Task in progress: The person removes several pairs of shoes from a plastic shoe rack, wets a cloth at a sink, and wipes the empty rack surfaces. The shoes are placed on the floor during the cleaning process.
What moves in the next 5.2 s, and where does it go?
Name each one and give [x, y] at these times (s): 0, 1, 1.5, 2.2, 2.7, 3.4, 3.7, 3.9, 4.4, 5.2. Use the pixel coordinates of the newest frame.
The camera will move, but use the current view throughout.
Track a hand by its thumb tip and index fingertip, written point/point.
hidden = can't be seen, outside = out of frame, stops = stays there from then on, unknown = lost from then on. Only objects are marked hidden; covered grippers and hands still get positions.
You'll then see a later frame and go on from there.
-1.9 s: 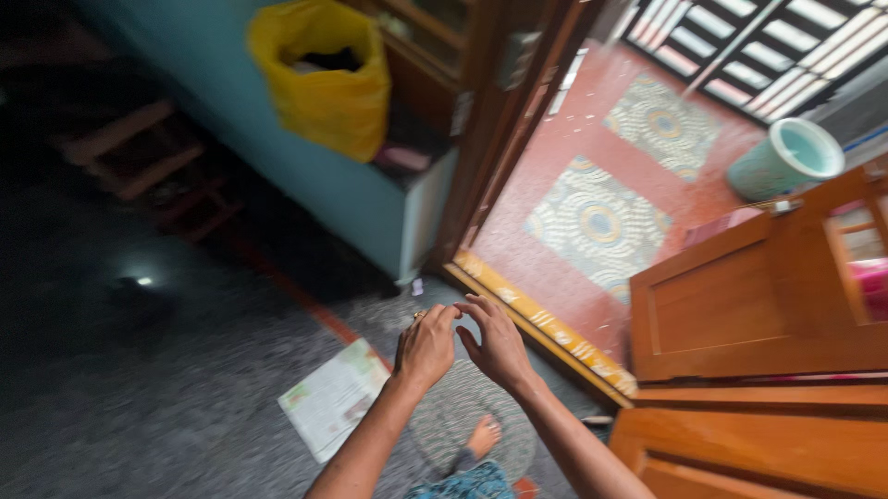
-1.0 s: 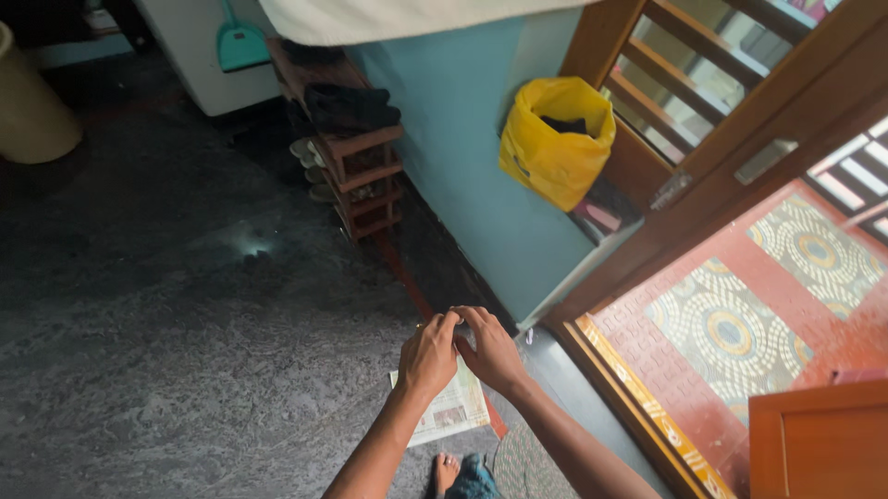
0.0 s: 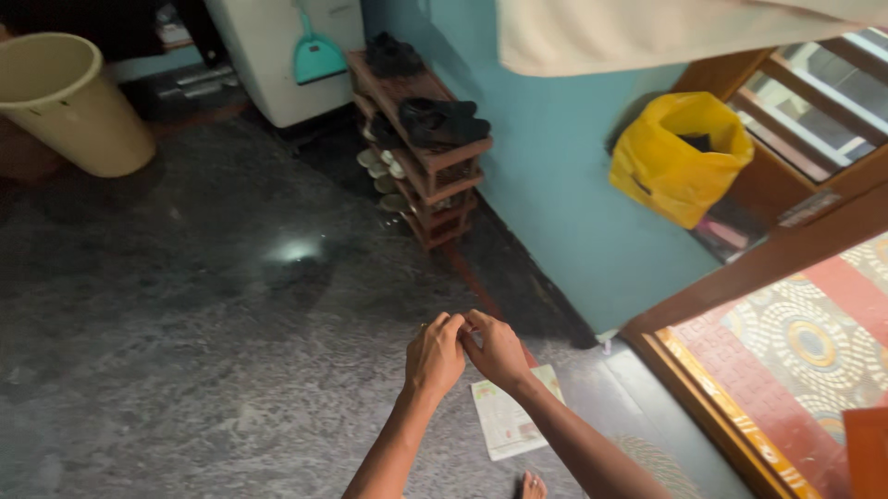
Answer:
pink plastic shoe rack with shoes: [420, 150] [420, 150] [420, 150] [420, 150] [420, 150] [389, 143] [396, 140] [404, 154] [413, 232] [403, 234]
left hand: [456, 336]/[463, 328] [365, 269]/[369, 244] [346, 268]/[352, 233] [355, 189]/[369, 171] [331, 149]/[346, 129] [329, 145]/[349, 121] [342, 143]/[359, 110] [337, 157]/[364, 128] [333, 196]/[370, 188] [324, 225]/[362, 236]
right hand: [461, 334]/[463, 323] [371, 254]/[368, 241] [370, 251]/[368, 236] [395, 213]/[397, 205] [376, 165]/[396, 163] [415, 182]/[412, 200] [424, 197]/[423, 209] [424, 225]/[421, 236] [371, 331]/[363, 337] [341, 376]/[336, 375]

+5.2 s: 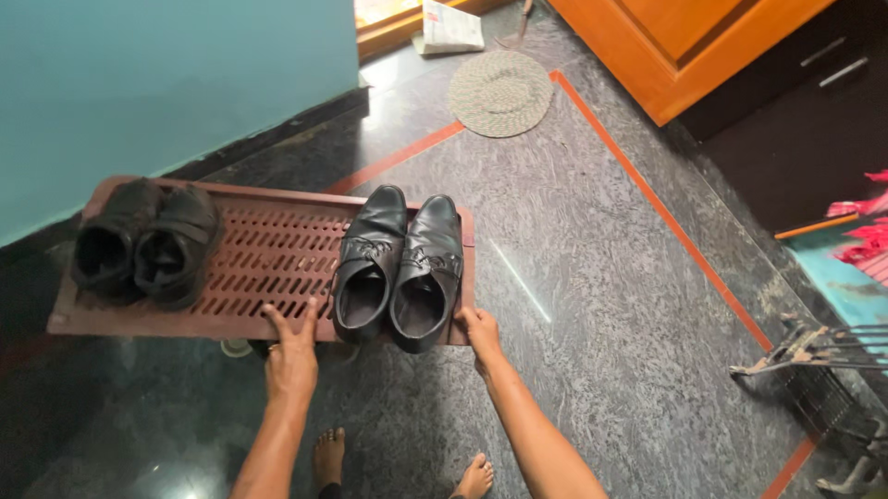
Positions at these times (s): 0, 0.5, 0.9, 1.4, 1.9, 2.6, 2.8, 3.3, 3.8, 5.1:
pink plastic shoe rack with shoes: [271, 263] [465, 263] [521, 251] [517, 244] [517, 249] [568, 243] [592, 241] [618, 228] [600, 217] [600, 217]
left hand: [295, 350]/[310, 300] [512, 335]/[539, 297] [580, 310]/[612, 278] [596, 289]/[623, 257] [600, 288]/[618, 252] [669, 284]/[685, 247] [694, 281]/[711, 247] [774, 258]/[768, 262] outside outside
right hand: [460, 314]/[457, 319] [655, 327]/[642, 333] [710, 326]/[700, 326] [716, 276]/[706, 276] [717, 249]/[712, 245] [777, 237]/[776, 239] [802, 245]/[799, 249] [878, 245]/[871, 239] outside outside

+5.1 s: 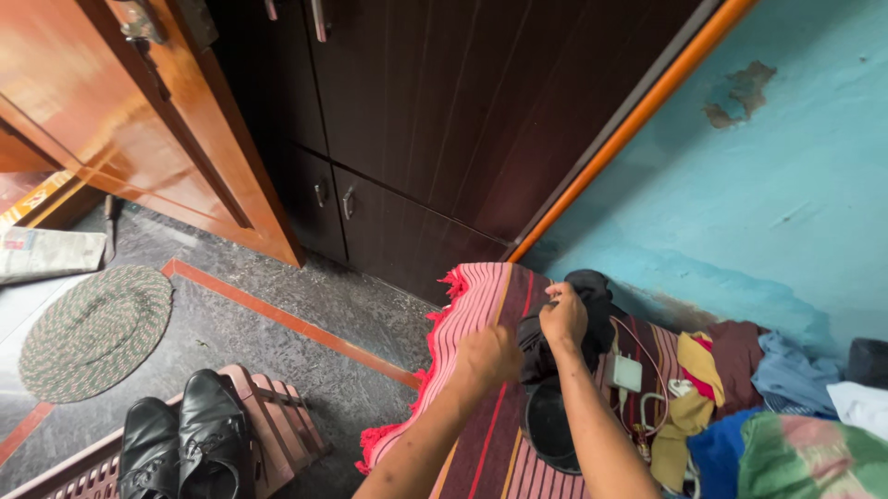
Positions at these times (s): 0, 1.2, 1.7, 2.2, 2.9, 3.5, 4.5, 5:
pink plastic shoe rack with shoes: [153, 457] [153, 457] [153, 457] [153, 457] outside [109, 488] [55, 476] [55, 476]
black cloth: [569, 326] [388, 335] [342, 355] [184, 468] outside outside outside outside
left hand: [517, 351]/[502, 348] [482, 400]/[470, 387] [367, 379]/[363, 368] [145, 492]/[121, 463] outside outside outside outside
right hand: [552, 303]/[552, 291] [386, 299]/[389, 303] [348, 334]/[346, 345] [147, 453]/[148, 466] [215, 378]/[245, 357] [190, 340]/[181, 360] outside outside

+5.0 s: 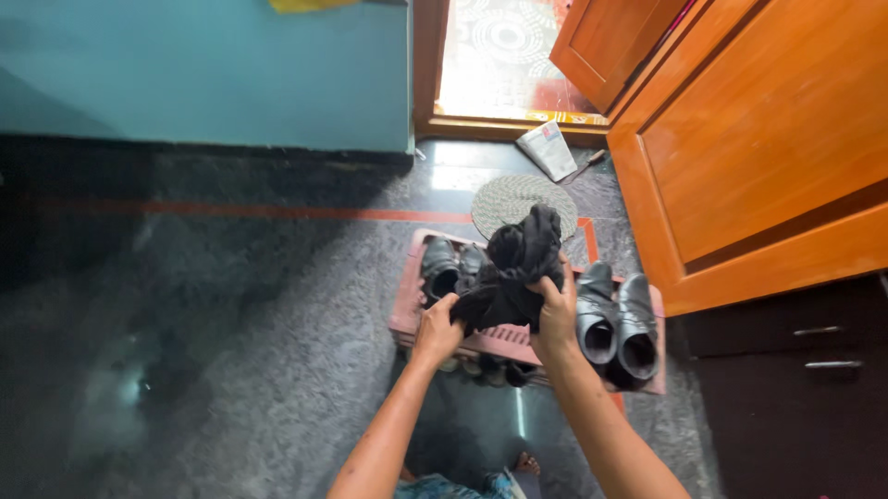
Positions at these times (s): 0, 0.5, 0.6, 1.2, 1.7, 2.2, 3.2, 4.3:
black cloth: [513, 274] [463, 222] [462, 203] [480, 74] outside outside outside outside
left hand: [463, 309]/[457, 297] [433, 213]/[433, 193] [433, 191]/[437, 175] [465, 61]/[474, 34] outside outside outside outside
right hand: [534, 277]/[544, 246] [481, 226]/[478, 214] [496, 196]/[482, 192] [509, 72]/[510, 66] outside outside outside outside

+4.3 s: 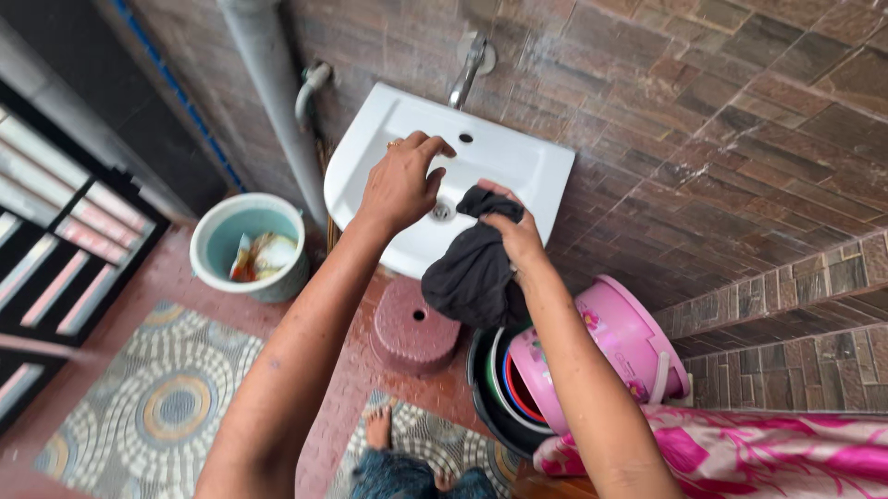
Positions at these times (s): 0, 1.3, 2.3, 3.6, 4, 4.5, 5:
black cloth: [476, 270] [461, 268] [467, 278] [528, 338] [593, 498] outside outside
chrome tap handle: [477, 47] [539, 49] outside outside hidden hidden hidden
left hand: [439, 169]/[449, 151] [560, 93]/[560, 65] [505, 32]/[516, 16] [589, 299]/[589, 294] outside outside outside
right hand: [482, 214]/[480, 192] [450, 197]/[456, 197] [485, 181]/[478, 197] [598, 303]/[593, 295] outside outside outside

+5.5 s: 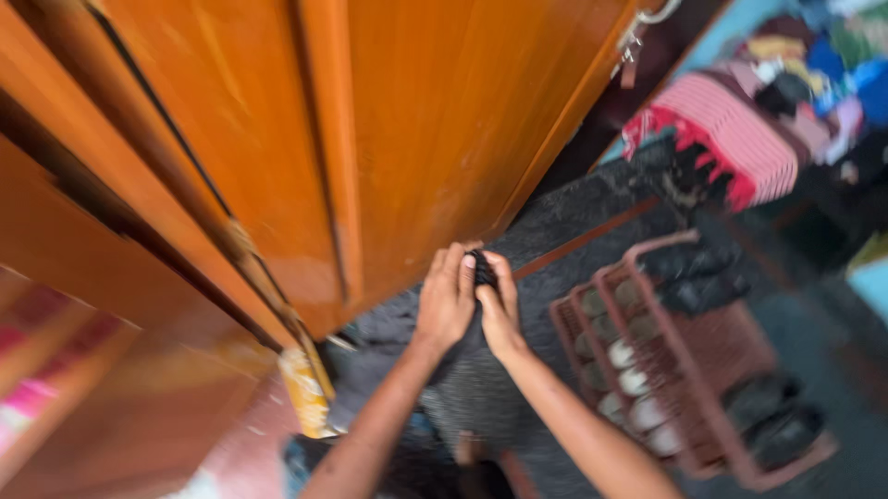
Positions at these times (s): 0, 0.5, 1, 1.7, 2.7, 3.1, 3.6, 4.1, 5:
pink plastic shoe rack with shoes: [694, 360] [694, 360] [694, 360] [694, 360] [715, 336] [701, 325] [695, 315] [733, 304] [701, 296]
black cloth: [451, 312] [570, 296] [728, 375] outside [781, 342] [779, 340] [764, 365] [788, 342] [767, 335]
left hand: [467, 253]/[476, 242] [585, 263]/[574, 237] [757, 340]/[743, 294] [859, 355]/[838, 322] [721, 392]/[698, 378] [685, 373]/[668, 359] [658, 313]/[649, 302] [720, 361]/[712, 346] [689, 353]/[666, 356]
right hand: [480, 282]/[479, 252] [583, 272]/[569, 245] [731, 322]/[704, 310] outside [772, 336]/[767, 315] [772, 331]/[765, 326] [760, 344]/[749, 337] [781, 324]/[792, 302] [752, 327]/[746, 308]

